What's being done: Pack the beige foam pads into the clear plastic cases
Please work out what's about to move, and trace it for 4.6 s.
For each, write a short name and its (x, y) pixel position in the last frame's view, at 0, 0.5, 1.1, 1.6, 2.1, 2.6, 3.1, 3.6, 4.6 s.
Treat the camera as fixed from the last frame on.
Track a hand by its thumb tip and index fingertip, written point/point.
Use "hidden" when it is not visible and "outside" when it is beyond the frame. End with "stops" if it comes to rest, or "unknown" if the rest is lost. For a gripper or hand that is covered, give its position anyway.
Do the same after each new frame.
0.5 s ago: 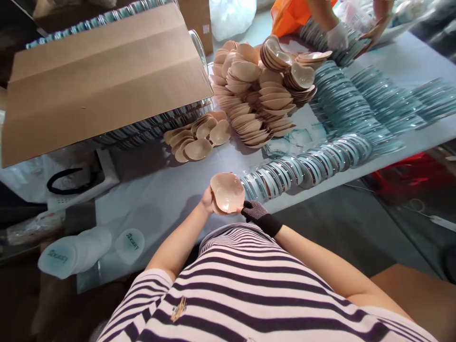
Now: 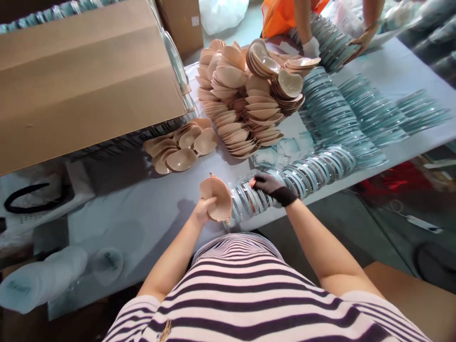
beige foam pad pair: (216, 199) (222, 195) (221, 188) (206, 208) (210, 204) (214, 200) (212, 198) (207, 198) (211, 204)
small white printed sachet: hidden hidden (236, 180) (231, 200) (226, 225) (214, 221) (214, 216) (218, 217) (213, 199)
left hand: (217, 195)/(219, 190) (215, 187)/(221, 186) (207, 175)/(225, 174) (187, 198)/(201, 195) unknown
right hand: (249, 184)/(250, 185) (263, 153)/(262, 152) (238, 163)/(233, 160) (265, 163)/(265, 163) (220, 204)/(219, 199) (220, 211)/(220, 209) (214, 213)/(214, 205) (221, 213)/(223, 202) (224, 199)/(220, 189)

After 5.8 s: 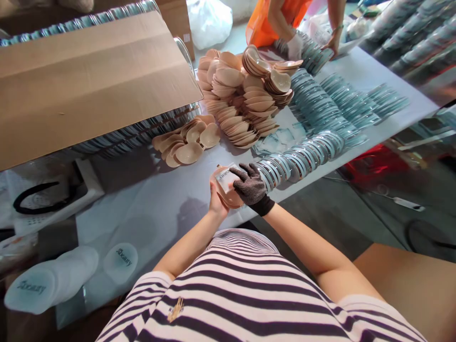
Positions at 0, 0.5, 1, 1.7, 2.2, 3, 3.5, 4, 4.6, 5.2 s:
beige foam pad pair: (227, 187) (226, 177) (264, 183) (266, 209) (258, 205) hidden hidden hidden hidden hidden
small white printed sachet: (227, 179) (228, 178) (266, 182) hidden hidden hidden hidden hidden hidden hidden
left hand: (217, 178)/(226, 175) (231, 181)/(228, 178) (240, 183)/(240, 181) (248, 197)/(246, 192) (248, 196)/(245, 191) (252, 195)/(255, 180) unknown
right hand: (234, 185)/(233, 187) (234, 184)/(235, 175) (269, 191)/(268, 187) (269, 216)/(276, 208) (262, 215)/(264, 202) unknown

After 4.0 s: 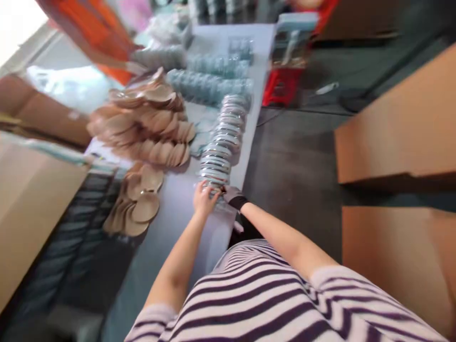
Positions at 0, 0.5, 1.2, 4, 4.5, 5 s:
beige foam pad pair: hidden hidden hidden (186, 216) (202, 246) (181, 232)
left hand: (216, 193)/(213, 191) (216, 192)/(210, 189) (165, 195)/(155, 193) (193, 229)/(199, 232) unknown
right hand: (218, 194)/(219, 192) (215, 195)/(216, 195) (202, 146)/(201, 143) (191, 223)/(204, 221) (214, 242)/(218, 237) (193, 233)/(202, 230)

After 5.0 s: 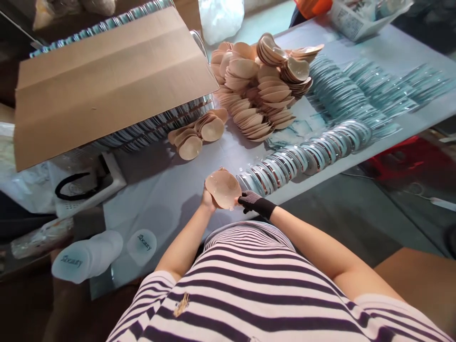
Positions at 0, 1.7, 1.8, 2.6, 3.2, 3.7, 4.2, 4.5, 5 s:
beige foam pad pair: (223, 189) (238, 168) (236, 173) (257, 183) (223, 204) (235, 198) (229, 178) (239, 182) (253, 191)
small white printed sachet: hidden hidden hidden (257, 155) (239, 197) (255, 184) (233, 189) (239, 185) hidden
left hand: (208, 178)/(220, 178) (228, 159)/(238, 160) (228, 164)/(236, 164) (252, 174)/(250, 169) (221, 193)/(228, 193) (231, 188)/(232, 184) unknown
right hand: (232, 199)/(238, 203) (289, 139)/(284, 136) (292, 140)/(287, 138) (264, 149)/(255, 144) (244, 203)/(237, 199) (262, 184)/(254, 179) (232, 203)/(235, 187) (248, 189)/(245, 183) (252, 195)/(250, 190)

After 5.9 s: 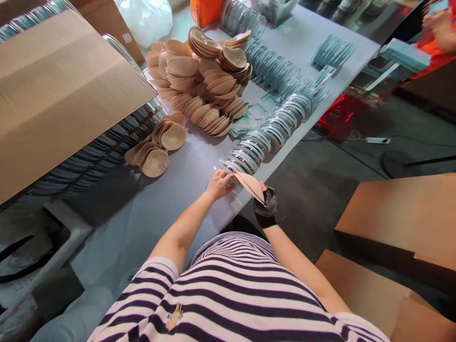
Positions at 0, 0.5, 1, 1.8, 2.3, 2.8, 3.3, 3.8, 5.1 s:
beige foam pad pair: (251, 186) (252, 189) (244, 200) (232, 187) (234, 183) hidden hidden hidden hidden
clear plastic case: (231, 173) (229, 178) (231, 178) (232, 182) (233, 181) (231, 182) (229, 180) (230, 178) hidden
stack of clear plastic cases: (244, 160) (244, 160) (244, 160) (244, 160) (244, 160) (244, 160) (244, 160) (244, 160) (235, 184)
left hand: (234, 185)/(234, 179) (233, 189)/(234, 184) (232, 193)/(231, 186) (231, 194)/(223, 169) (234, 192)/(227, 169) (233, 189)/(228, 171) (234, 190)/(237, 184) (235, 192)/(234, 185) (224, 150)/(225, 150)
right hand: (257, 192)/(259, 182) (260, 196)/(263, 185) (248, 210)/(249, 195) (238, 193)/(238, 185) (242, 188)/(240, 186) unknown

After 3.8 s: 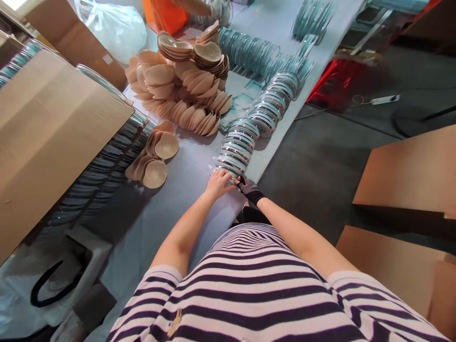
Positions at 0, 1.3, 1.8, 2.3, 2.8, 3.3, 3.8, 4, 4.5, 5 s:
stack of clear plastic cases: (235, 154) (232, 177) (234, 177) (232, 179) stops
left hand: (235, 187)/(233, 180) (216, 148)/(218, 148) (216, 150)/(219, 153) (219, 151)/(219, 153) (221, 158)/(217, 151) (219, 156)/(218, 154) (221, 157)/(217, 147) (222, 159)/(216, 150) (222, 159)/(218, 149) (224, 158)/(219, 147)
right hand: (236, 181)/(235, 182) (236, 151)/(232, 148) (235, 158)/(235, 159) unknown

